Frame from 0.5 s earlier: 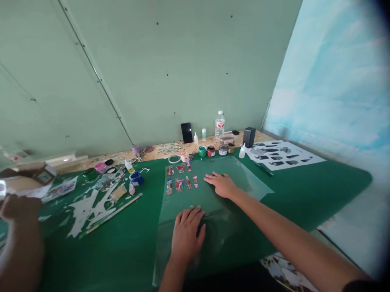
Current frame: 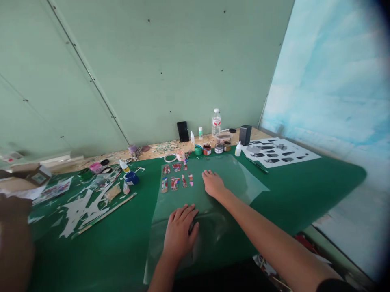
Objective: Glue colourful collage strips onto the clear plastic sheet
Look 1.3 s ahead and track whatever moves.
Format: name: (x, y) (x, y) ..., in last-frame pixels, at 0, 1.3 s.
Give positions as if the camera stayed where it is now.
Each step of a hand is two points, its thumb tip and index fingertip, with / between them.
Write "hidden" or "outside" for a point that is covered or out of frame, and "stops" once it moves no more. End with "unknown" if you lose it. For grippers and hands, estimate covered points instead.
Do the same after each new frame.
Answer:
right hand: (208, 180)/(201, 173) (223, 172)/(222, 163)

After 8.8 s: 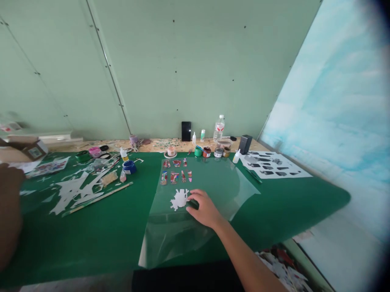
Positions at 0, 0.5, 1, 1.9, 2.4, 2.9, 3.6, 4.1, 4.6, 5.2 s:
small white glue bottle with yellow label: (236, 157) (236, 155) (225, 173) (215, 200) (199, 178) (198, 171) (197, 171) stops
right hand: (188, 206)/(188, 201) (231, 156)/(240, 154) (224, 176)/(227, 170) (219, 206)/(221, 207) (201, 181)/(204, 181) (203, 170)/(202, 173) (199, 174)/(201, 176) stops

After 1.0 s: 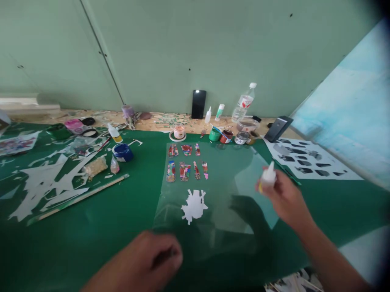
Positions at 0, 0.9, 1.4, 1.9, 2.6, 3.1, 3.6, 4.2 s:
small white glue bottle with yellow label: (268, 178) (251, 218) (231, 186) (225, 170) (221, 170) (219, 171) stops
left hand: (183, 243)/(181, 249) (194, 181)/(192, 183) (196, 189)/(190, 184) (196, 189)/(189, 182) (198, 185)/(200, 175) stops
right hand: (262, 181)/(263, 169) (255, 225)/(252, 220) (229, 186)/(228, 183) (230, 168)/(225, 169) (222, 172)/(222, 172) stops

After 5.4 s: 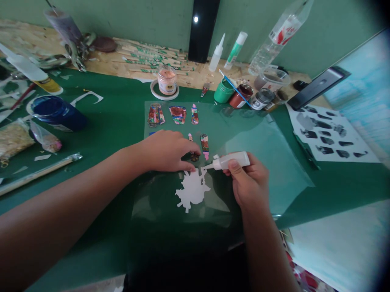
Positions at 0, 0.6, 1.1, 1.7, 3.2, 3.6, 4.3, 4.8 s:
right hand: (228, 160)/(228, 159) (229, 161)/(229, 159) (228, 162)/(228, 161) (229, 163)/(228, 162) (233, 160)/(234, 161) (232, 162)/(233, 163) (238, 161)/(235, 160) (229, 165)/(230, 163)

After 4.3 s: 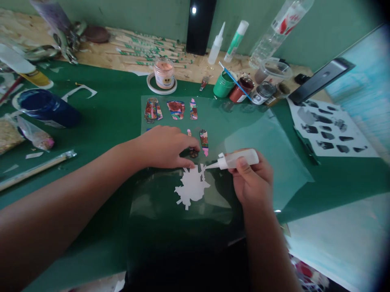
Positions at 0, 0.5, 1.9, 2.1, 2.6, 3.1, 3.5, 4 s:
small white glue bottle with yellow label: (238, 159) (232, 163) (231, 166) (231, 166) (231, 167) (231, 168) (229, 169) (233, 169)
right hand: (238, 157)/(236, 156) (229, 161)/(230, 159) (228, 164)/(229, 164) (227, 165)/(228, 162) (228, 166)/(227, 164) (227, 168)/(227, 165) stops

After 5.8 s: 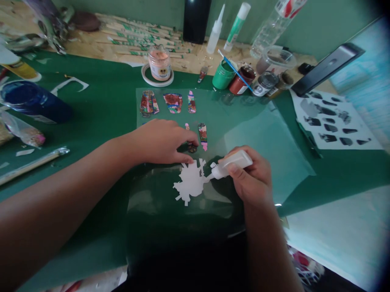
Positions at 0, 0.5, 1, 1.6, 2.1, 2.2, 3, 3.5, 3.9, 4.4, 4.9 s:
small white glue bottle with yellow label: (232, 164) (230, 166) (230, 166) (228, 168) (227, 172) (227, 172) (224, 176) (220, 178) (218, 179) (215, 181) (214, 184)
right hand: (227, 163)/(226, 161) (226, 165)/(224, 163) (226, 166)/(224, 163) (223, 170)/(223, 165) (222, 174)/(222, 170) (221, 175)/(222, 170) (219, 183)/(215, 174) (216, 189)/(211, 179) (212, 191)/(209, 179) (209, 195)/(206, 178) (207, 205)/(204, 181)

